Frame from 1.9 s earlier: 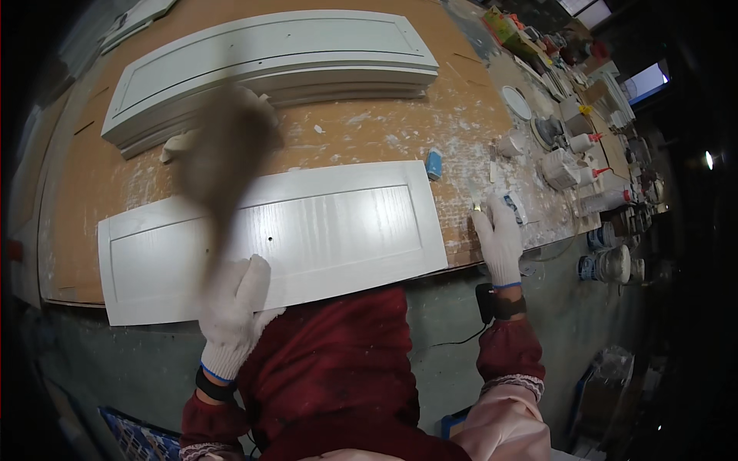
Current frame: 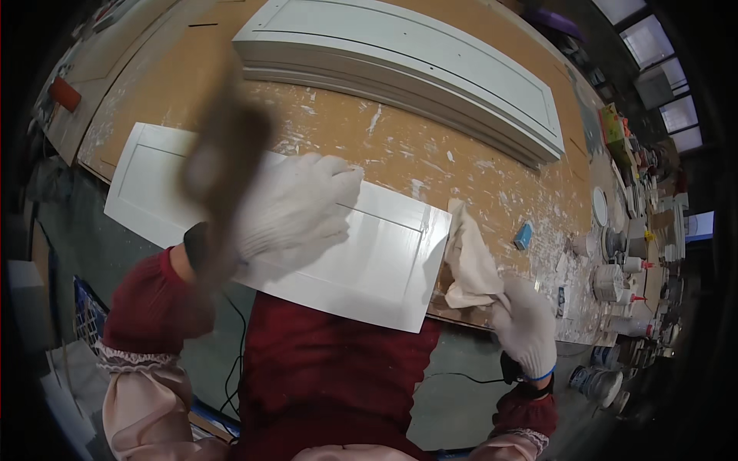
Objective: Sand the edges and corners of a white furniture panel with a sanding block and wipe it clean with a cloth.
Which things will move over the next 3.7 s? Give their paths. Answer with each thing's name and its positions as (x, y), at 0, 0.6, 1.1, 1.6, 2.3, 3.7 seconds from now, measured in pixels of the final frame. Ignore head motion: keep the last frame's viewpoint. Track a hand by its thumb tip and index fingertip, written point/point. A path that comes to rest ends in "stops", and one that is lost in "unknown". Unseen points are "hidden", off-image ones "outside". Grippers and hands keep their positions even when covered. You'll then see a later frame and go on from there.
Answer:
large cream cloth: (470, 263) (453, 246) (438, 212) (437, 214) (422, 220) (443, 254)
left hand: (338, 229)/(341, 194) (341, 211)/(344, 182) (343, 212)/(346, 184) (344, 209)/(350, 179) (341, 208)/(348, 177) (347, 201)/(356, 167)
right hand: (495, 305)/(499, 292) (444, 277)/(445, 253) (428, 234)/(428, 219) (441, 225)/(438, 207) (426, 214)/(426, 199) (432, 272)/(432, 261)

